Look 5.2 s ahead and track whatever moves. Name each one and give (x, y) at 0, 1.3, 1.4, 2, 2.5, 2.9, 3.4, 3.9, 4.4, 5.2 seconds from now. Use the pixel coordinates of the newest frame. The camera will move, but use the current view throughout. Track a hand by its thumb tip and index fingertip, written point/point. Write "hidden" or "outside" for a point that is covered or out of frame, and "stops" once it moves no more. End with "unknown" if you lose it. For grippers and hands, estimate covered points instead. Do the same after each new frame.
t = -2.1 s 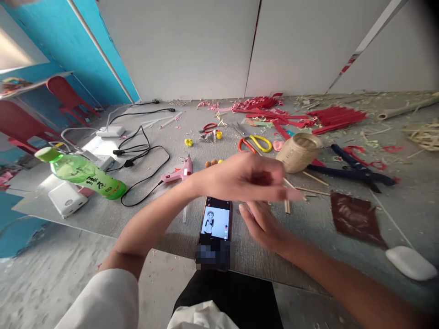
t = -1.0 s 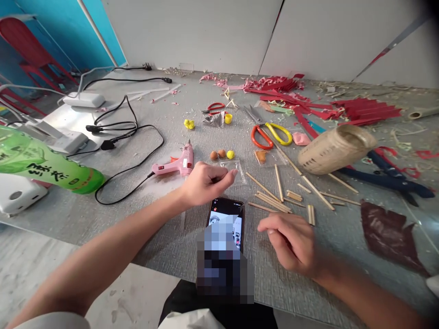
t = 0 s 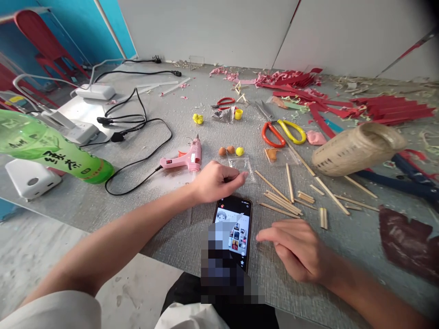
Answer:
right hand: (276, 243)/(259, 244) (273, 249)/(247, 231) (271, 248)/(246, 230) (271, 247)/(246, 231) (274, 260)/(245, 252) (272, 265)/(246, 257) (269, 240)/(245, 226) (269, 242)/(243, 222) (270, 238)/(254, 238) (271, 240)/(258, 247)

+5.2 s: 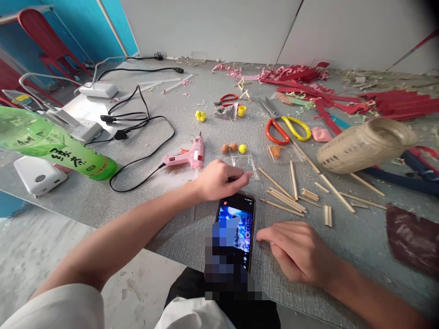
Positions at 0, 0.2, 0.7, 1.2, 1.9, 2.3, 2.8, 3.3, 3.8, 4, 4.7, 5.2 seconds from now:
right hand: (275, 238)/(262, 245) (277, 240)/(255, 238) (272, 236)/(249, 224) (273, 236)/(249, 225) (273, 237)/(248, 225) (273, 237)/(248, 225) (272, 236)/(248, 225) (273, 236)/(248, 225) (272, 236)/(249, 224) (272, 236)/(248, 224) (277, 243)/(250, 230) (276, 265)/(250, 256)

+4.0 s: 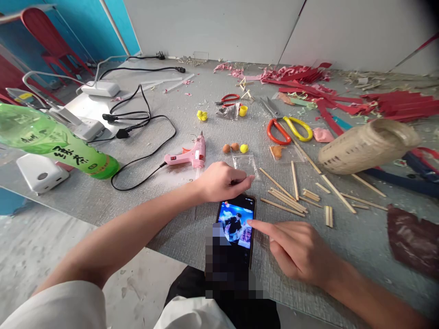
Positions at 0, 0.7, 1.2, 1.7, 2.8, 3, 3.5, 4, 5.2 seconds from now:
right hand: (273, 236)/(249, 224) (277, 242)/(251, 229) (276, 264)/(251, 255) (277, 264)/(251, 255) (277, 265)/(251, 255) (277, 265)/(250, 254) (276, 263)/(250, 253) (277, 261)/(255, 255) (266, 288)/(235, 274)

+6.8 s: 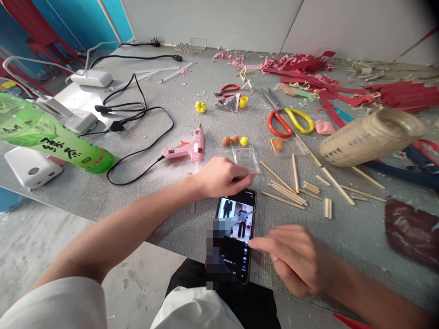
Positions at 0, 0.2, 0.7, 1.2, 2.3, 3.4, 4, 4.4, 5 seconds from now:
right hand: (277, 253)/(253, 249) (276, 251)/(253, 248) (281, 247)/(263, 250) (278, 250)/(257, 248) (276, 251)/(255, 249) (269, 250)/(243, 241) (267, 256)/(241, 245) (264, 253)/(241, 243) (262, 250)/(237, 236)

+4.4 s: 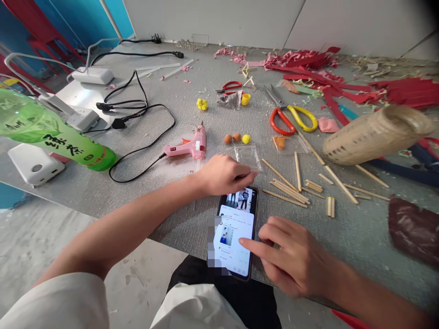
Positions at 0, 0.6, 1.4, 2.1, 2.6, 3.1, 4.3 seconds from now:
right hand: (266, 250)/(243, 241) (264, 248)/(238, 233) (264, 235)/(247, 209) (262, 238)/(244, 216) (258, 248)/(235, 234) (266, 227)/(251, 206) (267, 226)/(254, 202)

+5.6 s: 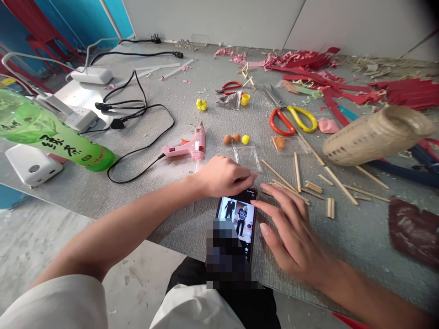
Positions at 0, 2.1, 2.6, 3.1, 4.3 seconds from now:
left hand: (256, 177)/(234, 185) (259, 186)/(235, 188) (262, 200)/(235, 198) (256, 190)/(236, 191) (262, 188)/(240, 196)

